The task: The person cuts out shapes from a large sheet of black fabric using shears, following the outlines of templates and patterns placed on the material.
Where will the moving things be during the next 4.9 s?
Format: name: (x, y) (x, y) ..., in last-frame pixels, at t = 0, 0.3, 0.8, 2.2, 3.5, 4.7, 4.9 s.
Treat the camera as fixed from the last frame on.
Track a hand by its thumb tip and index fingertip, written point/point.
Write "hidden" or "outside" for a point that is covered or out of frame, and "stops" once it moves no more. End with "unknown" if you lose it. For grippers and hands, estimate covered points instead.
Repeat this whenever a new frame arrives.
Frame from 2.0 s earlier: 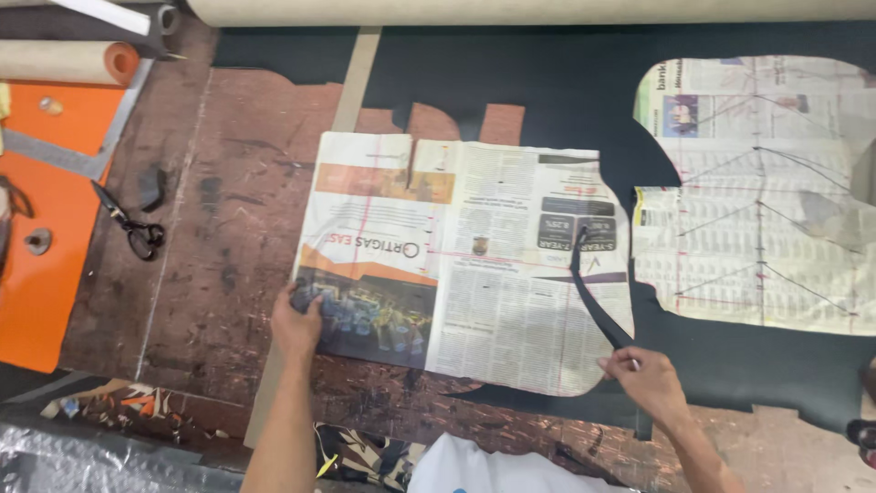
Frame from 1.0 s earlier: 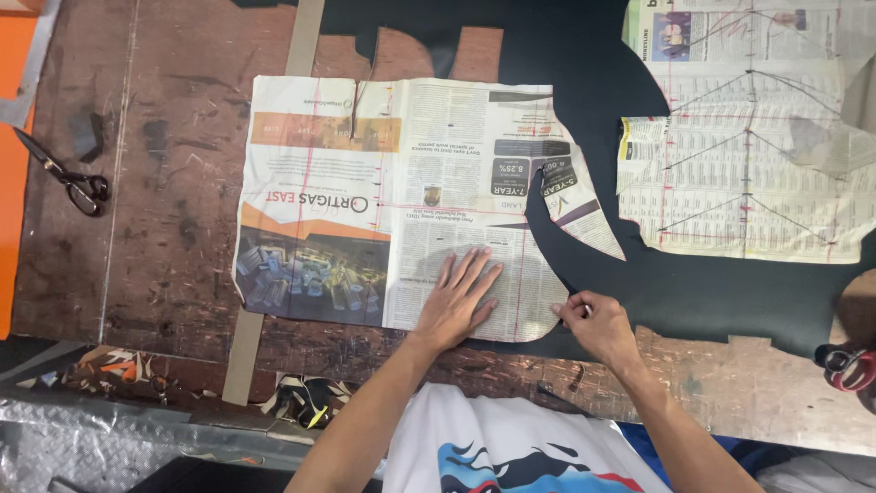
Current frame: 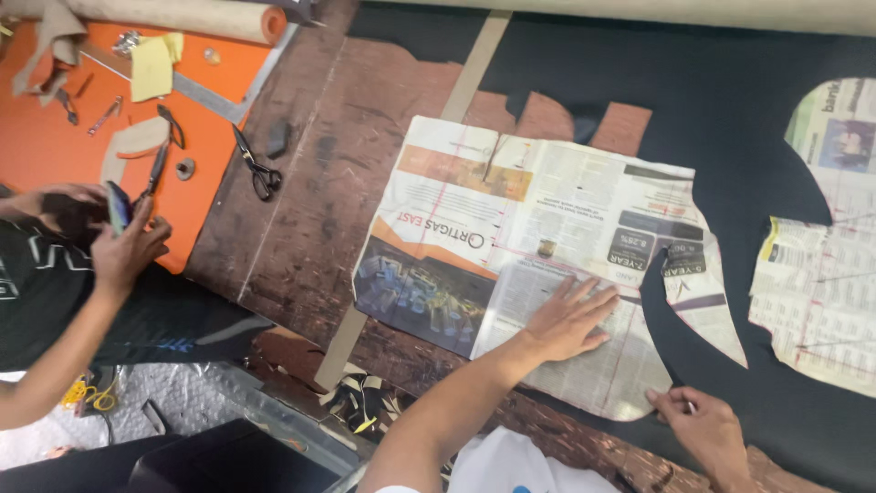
small white marking pen: (688, 405) (690, 402) (680, 397) (635, 403) (639, 392) (625, 413) (621, 423)
left hand: (605, 337)/(612, 299) (601, 347)/(616, 296) (580, 365)/(614, 293) (573, 353)/(602, 277) (574, 365)/(597, 290) (583, 333)/(601, 278) (587, 325)/(603, 272)
right hand: (652, 396)/(661, 410) (653, 390)/(665, 400) (645, 381)/(652, 393) (617, 382)/(623, 392) (615, 371)/(625, 388) (602, 392)/(615, 407) (600, 403)/(613, 413)

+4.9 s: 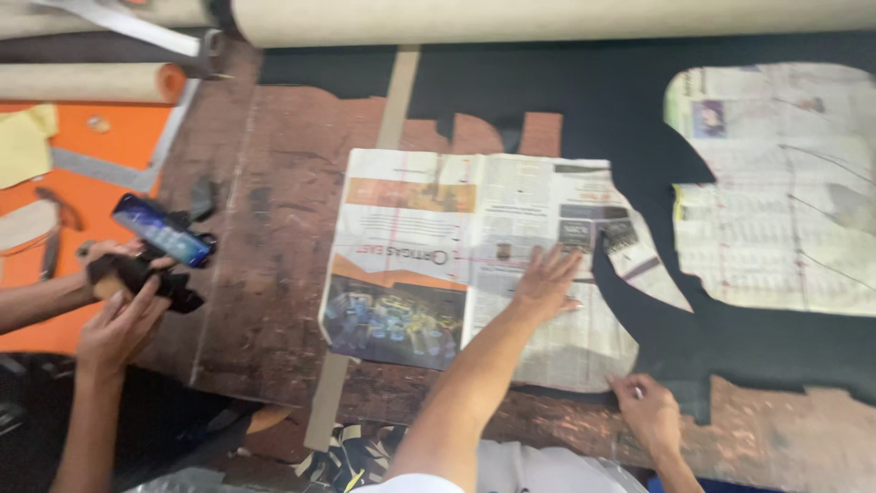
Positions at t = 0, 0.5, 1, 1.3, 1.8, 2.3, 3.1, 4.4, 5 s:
small white marking pen: (637, 392) (645, 388) (642, 381) (632, 385) (634, 376) (632, 373) (633, 372) hidden hidden
left hand: (579, 308)/(579, 255) (583, 306)/(584, 242) (585, 301)/(585, 238) (578, 305)/(577, 241) (574, 298)/(570, 238) (580, 321)/(595, 276) (579, 358)/(586, 306) (573, 373)/(585, 313) (572, 370)/(584, 310)
right hand: (612, 378)/(625, 385) (615, 373)/(632, 385) (612, 367)/(629, 376) (610, 371)/(622, 379) (607, 362)/(621, 374) stops

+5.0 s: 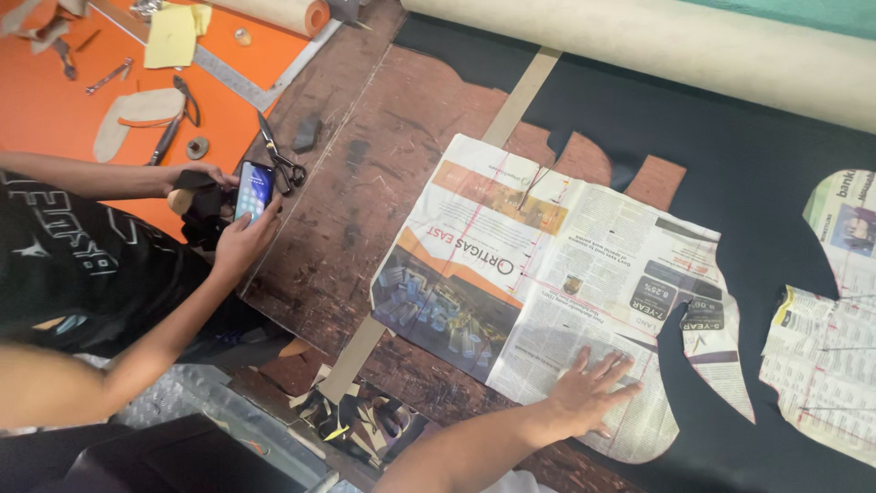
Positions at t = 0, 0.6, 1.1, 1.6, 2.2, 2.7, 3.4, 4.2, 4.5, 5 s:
newspaper pattern with Ortigas East ad: (547, 288) (547, 288) (547, 288) (547, 288) (520, 291) (566, 263) (612, 306) (547, 293) stops
silver adjustable wrench: hidden (646, 363) (632, 344) (630, 363) stops
flat dark metal bar: hidden hidden hidden hidden hidden (451, 275) (479, 281) (742, 447) (797, 472) (779, 276)
small white marking pen: hidden (652, 410) (641, 396) (693, 460) (657, 409) (571, 326) hidden hidden hidden (758, 299)
left hand: (606, 441)/(642, 386) (602, 434)/(633, 362) (605, 431)/(630, 351) (500, 306)/(485, 270) (384, 271)/(375, 270) (553, 332)/(549, 324) (564, 347)/(554, 340) (442, 272)/(428, 244) (658, 349)/(671, 321) (680, 296)/(692, 271)

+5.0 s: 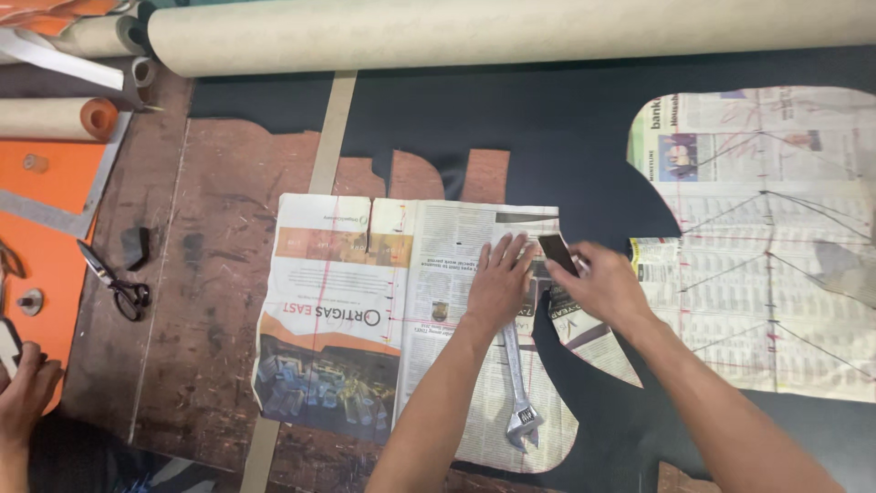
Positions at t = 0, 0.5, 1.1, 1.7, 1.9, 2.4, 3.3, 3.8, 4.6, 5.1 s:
newspaper pattern with Ortigas East ad: (418, 325) (418, 325) (403, 312) (405, 295) stops
flat dark metal bar: (558, 257) (535, 232) stops
small white marking pen: (582, 263) (600, 263) (587, 350) (588, 354) (590, 355) (588, 359) (590, 355) (590, 354) (587, 363) (586, 365)
left hand: (529, 275)/(531, 246) (521, 254)/(522, 223) (528, 317)/(543, 293) (547, 358)/(536, 310) (549, 366)/(537, 312) (535, 325)/(530, 295) (533, 375)/(525, 273) (533, 374)/(525, 280) (542, 376)/(522, 276) (545, 376)/(519, 277)
right hand: (556, 270)/(572, 257) (569, 251)/(583, 250) (559, 344)/(567, 346) (558, 351)/(569, 356) (558, 351)/(570, 355) (557, 354)/(569, 359) (559, 353)/(568, 358) (558, 354)/(567, 359) (556, 362)/(566, 365) (555, 366)/(566, 369)

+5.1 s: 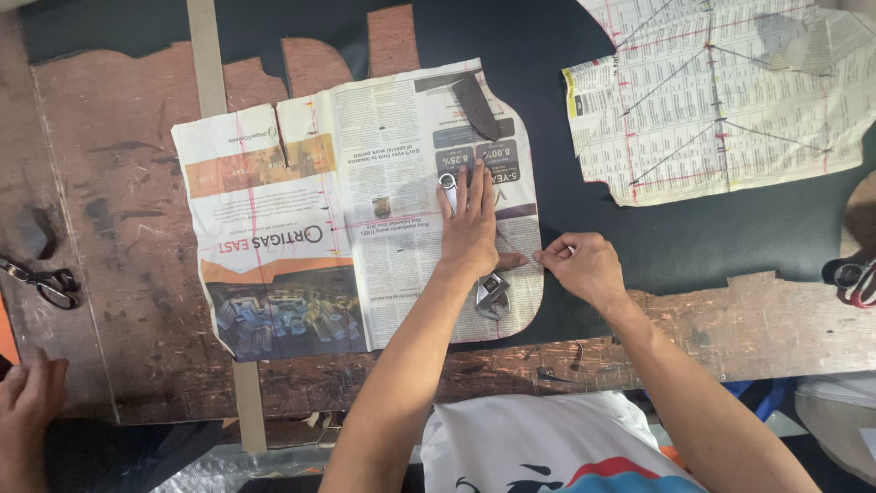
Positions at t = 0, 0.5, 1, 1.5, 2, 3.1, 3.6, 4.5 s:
flat dark metal bar: (476, 108) (476, 108) (476, 108) (478, 95) (519, 168) (538, 210) (540, 218) (506, 233)
small white marking pen: (569, 251) (569, 250) (547, 136) (555, 154) (563, 171) (573, 217) hidden hidden
left hand: (527, 271)/(483, 172) (530, 270)/(484, 172) (530, 266)/(492, 168) (527, 266)/(489, 170) (524, 269)/(489, 171) (525, 262)/(496, 175) (515, 268)/(495, 186) (488, 224)/(485, 179)
right hand: (538, 258)/(549, 259) (539, 260)/(550, 260) (516, 137)/(534, 128) (487, 119)/(519, 99) (528, 176)/(549, 173) (544, 227)/(574, 210) (545, 232)/(575, 215) (514, 252)/(541, 236)

